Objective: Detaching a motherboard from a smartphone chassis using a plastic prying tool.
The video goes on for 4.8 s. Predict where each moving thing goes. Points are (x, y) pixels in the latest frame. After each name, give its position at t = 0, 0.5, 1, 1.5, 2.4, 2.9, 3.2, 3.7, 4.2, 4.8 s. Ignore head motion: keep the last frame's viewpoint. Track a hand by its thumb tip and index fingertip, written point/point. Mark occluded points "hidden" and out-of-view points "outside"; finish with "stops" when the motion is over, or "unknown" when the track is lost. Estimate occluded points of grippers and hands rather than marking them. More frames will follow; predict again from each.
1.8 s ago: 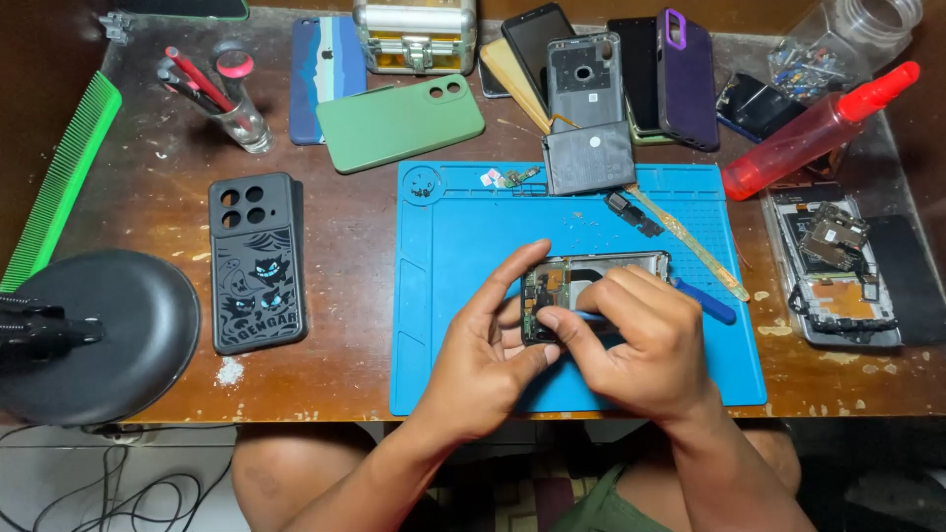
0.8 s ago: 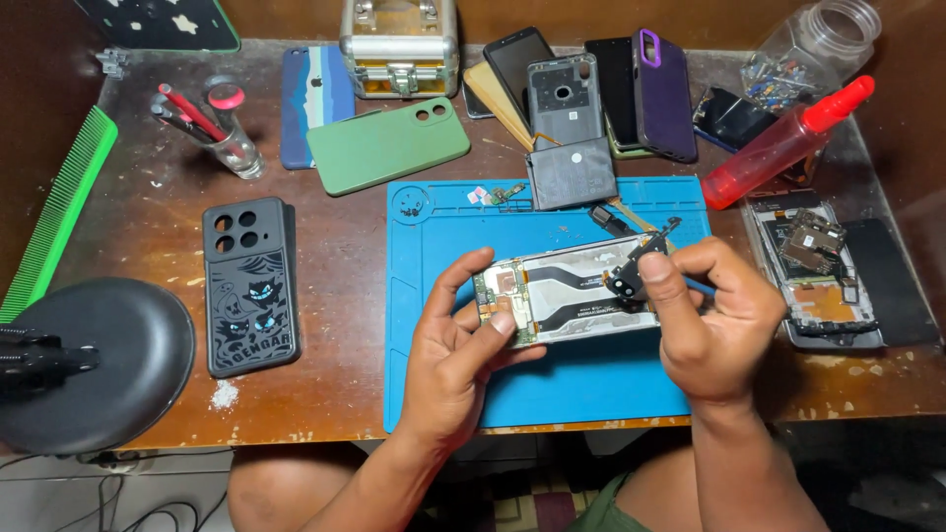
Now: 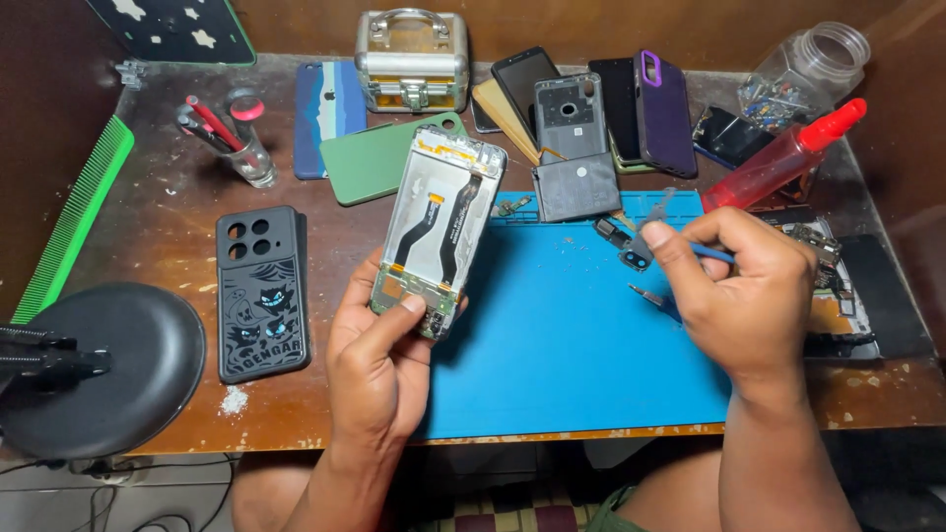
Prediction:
opened smartphone chassis: (438, 229) (457, 256) (455, 256) (439, 254) (434, 255) (429, 256) (430, 260) (426, 272) stops
black camera lens cover bracket: (645, 241) (565, 193) stops
blue plastic prying tool: (711, 254) (593, 174) (609, 182) (630, 140) (527, 313) (515, 326) (515, 326) (513, 325) hidden hidden
left hand: (417, 301)/(398, 249) (469, 325)/(454, 267) (463, 313)/(451, 245) (470, 310)/(437, 243) (472, 305)/(447, 246) (483, 305)/(474, 256) (485, 308)/(476, 260) (492, 314)/(472, 262) (490, 315)/(462, 259) (486, 312)/(457, 257)
right hand: (655, 227)/(678, 254) (559, 173)/(606, 192) (570, 180)/(610, 192) (630, 142)/(635, 149) (531, 322)/(527, 305) (514, 336)/(513, 313) (511, 334)/(506, 306) (516, 336)/(503, 307) (518, 332)/(494, 302) (519, 328)/(497, 300)

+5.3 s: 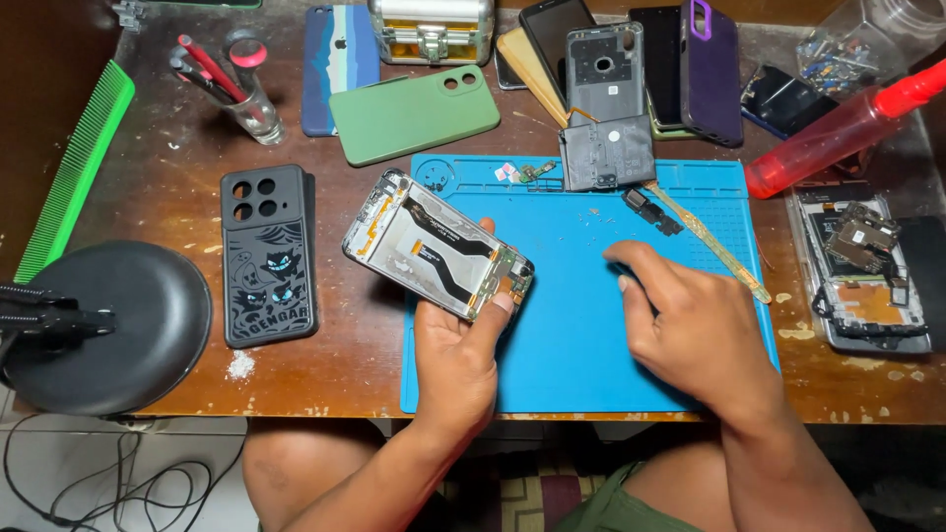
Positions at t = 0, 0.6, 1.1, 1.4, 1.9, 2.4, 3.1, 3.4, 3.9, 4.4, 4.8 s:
opened smartphone chassis: (438, 247) (442, 250) (450, 248) (449, 247) (449, 249) (440, 264) (430, 258) (438, 261) (451, 299) (445, 304) (436, 288)
blue plastic prying tool: hidden (685, 293) (557, 305) (554, 305) (553, 306) (551, 305) (550, 302) (549, 303) hidden hidden hidden
left hand: (510, 290)/(474, 231) (513, 294)/(481, 232) (520, 296)/(491, 236) (519, 297)/(489, 236) (522, 301)/(495, 239) (519, 302)/(475, 232) (508, 294)/(465, 225) (516, 299)/(480, 232) (516, 308)/(488, 249) (513, 308)/(477, 248) (514, 302)/(472, 241)
right hand: (632, 281)/(610, 261) (678, 297)/(671, 242) (565, 317)/(547, 287) (558, 318)/(544, 287) (556, 319)/(541, 288) (562, 323)/(529, 281) (547, 312)/(538, 284) (551, 310)/(538, 286) (546, 307)/(533, 300) (540, 314)/(526, 277) (547, 309)/(527, 273)

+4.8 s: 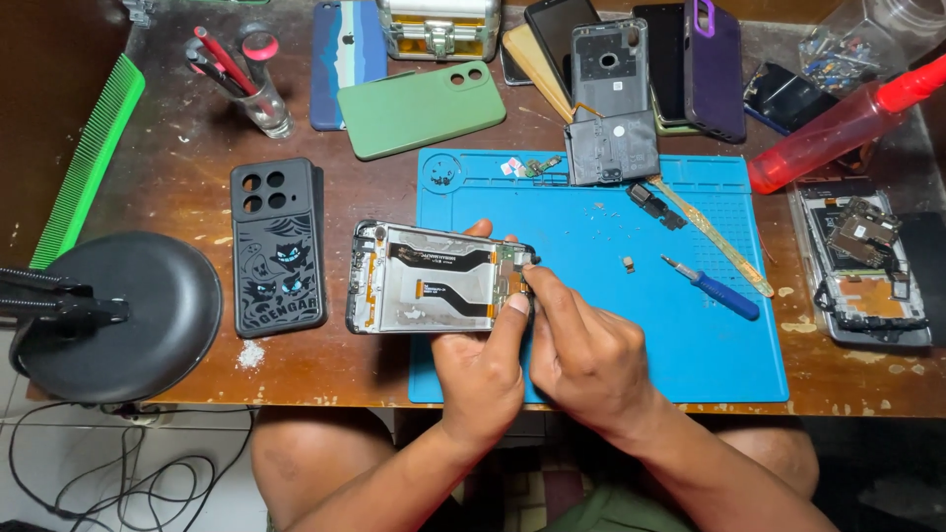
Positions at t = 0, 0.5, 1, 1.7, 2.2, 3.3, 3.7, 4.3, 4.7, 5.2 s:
opened smartphone chassis: (440, 281) (437, 269) (404, 252) (458, 258) (467, 259) (460, 264) (467, 257) (463, 255) (463, 256) (482, 242)
blue plastic prying tool: hidden (582, 291) (562, 311) (720, 275) (635, 295) (631, 257) (588, 219) (581, 221) (757, 193) (637, 318)
tiny camera module: (628, 263) (628, 263) (628, 263) (628, 263) hidden (587, 220) (581, 213) (572, 203) (567, 197) (567, 197)
tiny camera module: hidden hidden (523, 268) (686, 237) hidden hidden hidden hidden (554, 197) (554, 197)
left hand: (517, 296)/(476, 235) (513, 288)/(472, 229) (484, 274)/(442, 222) (526, 308)/(497, 242) (534, 311)/(507, 247) (526, 304)/(507, 246) (529, 300)/(510, 244) (521, 296)/(504, 243) (521, 300)/(496, 238) (527, 301)/(498, 250)
right hand: (549, 303)/(531, 267) (572, 289)/(570, 250) (545, 285)/(544, 263) (707, 252)/(691, 237) (631, 266)/(620, 261) (607, 220)/(591, 221) (584, 194)/(562, 197) (565, 196)/(553, 182) (729, 198)/(707, 174) (669, 326)/(651, 318)

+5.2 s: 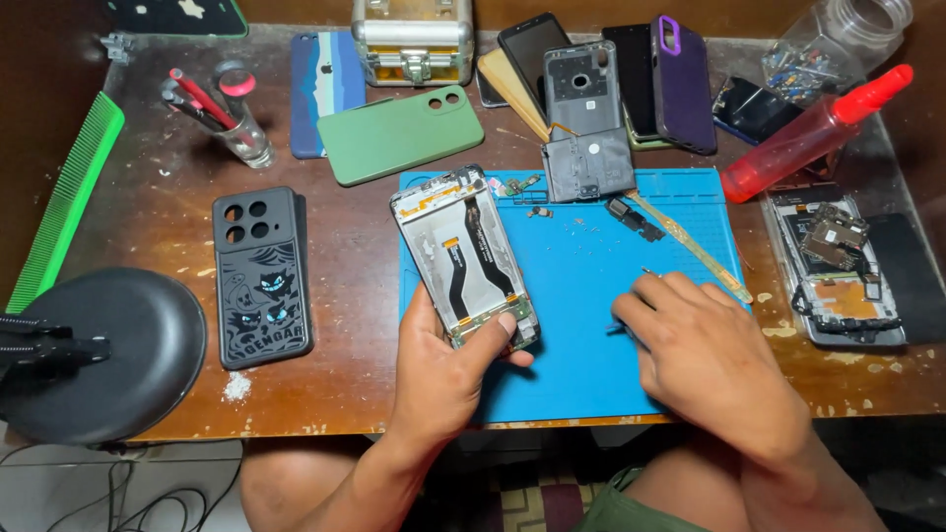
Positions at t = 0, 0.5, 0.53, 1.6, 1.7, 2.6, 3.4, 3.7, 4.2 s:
opened smartphone chassis: (464, 262) (465, 260) (467, 261) (471, 258) (473, 257) (496, 266) (506, 271) (502, 270) (496, 266)
blue plastic prying tool: (619, 330) (633, 322) (633, 322) (633, 322) (633, 322) (572, 325) (553, 327) stops
left hand: (511, 318)/(481, 268) (525, 336)/(495, 282) (527, 336)/(497, 283) (526, 325)/(510, 286) (527, 325)/(509, 293) (538, 334)/(521, 309) (537, 334)/(526, 306) (536, 329)/(526, 302) (535, 326)/(521, 305)
right hand: (653, 335)/(635, 328) (691, 312)/(699, 280) (693, 313)/(700, 284) (679, 318)/(670, 278) (645, 334)/(642, 303) (598, 334)/(580, 323) (587, 327)/(564, 331) (599, 333)/(567, 323) (592, 340)/(565, 323)

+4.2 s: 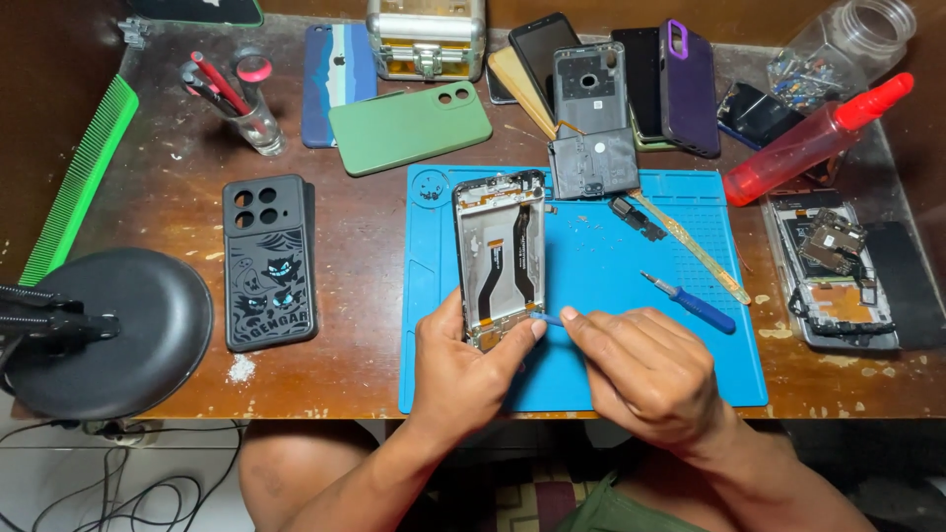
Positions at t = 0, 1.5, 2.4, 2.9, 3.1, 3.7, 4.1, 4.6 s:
opened smartphone chassis: (500, 260) (516, 262) (517, 256) (536, 266) (522, 272) (495, 262) (482, 252) (485, 254)
blue plastic prying tool: (550, 319) (527, 334) (525, 322) (535, 317) (563, 308) (649, 313) stops
blue-handled screwdriver: (692, 303) (692, 303) (692, 303) (692, 303) (692, 303) (689, 300) (689, 299) (588, 338)
left hand: (536, 320)/(523, 300) (546, 329)/(533, 312) (532, 326)/(541, 291) (544, 333)/(549, 316) (534, 311)/(537, 300) (530, 309)/(521, 279) (529, 315)/(510, 275) (530, 312)/(517, 283)
right hand: (592, 335)/(567, 318) (566, 346)/(546, 325) (548, 355)/(544, 322) (563, 333)/(555, 315) (585, 325)/(579, 304) (658, 315)/(650, 291) (693, 312)/(698, 296) (584, 348)/(587, 325)

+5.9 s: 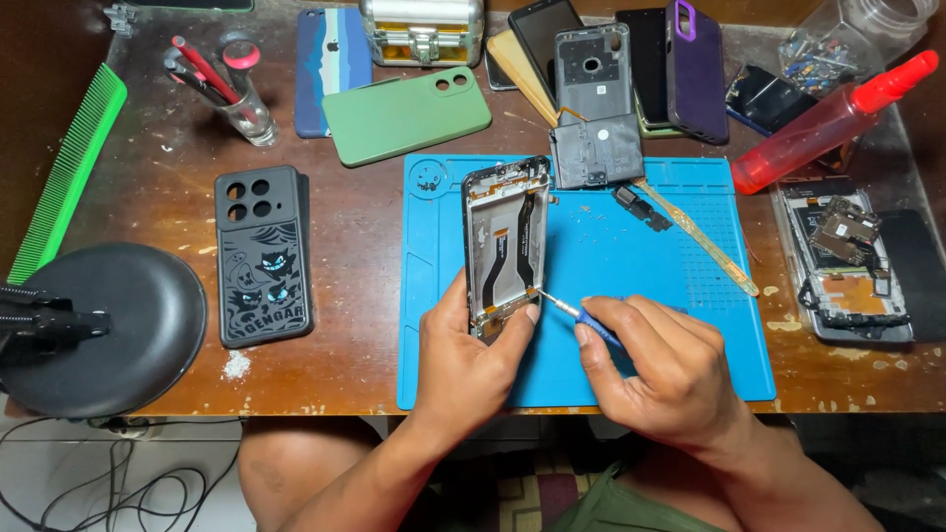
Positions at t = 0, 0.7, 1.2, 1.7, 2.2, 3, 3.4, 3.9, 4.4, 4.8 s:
opened smartphone chassis: (506, 247) (533, 258) (537, 259) (545, 263) (524, 248) (509, 247) stops
blue-handled screwdriver: (591, 322) (558, 304) (568, 310) (567, 308) (583, 311) (599, 305) (599, 307) (596, 308) (597, 321) (599, 313)
left hand: (529, 304)/(527, 275) (535, 314)/(535, 295) (535, 312)/(538, 294) (534, 314)/(542, 272) (531, 303)/(519, 302) (528, 304)/(519, 278) (527, 304)/(528, 272) stops
right hand: (583, 325)/(586, 311) (578, 333)/(563, 307) (572, 328)/(573, 308) (573, 324)/(562, 302) (602, 325)/(596, 310) (600, 323)/(600, 299) (614, 297)/(604, 290) (612, 298)/(597, 299) (581, 327)/(584, 304) (609, 299)/(599, 286)

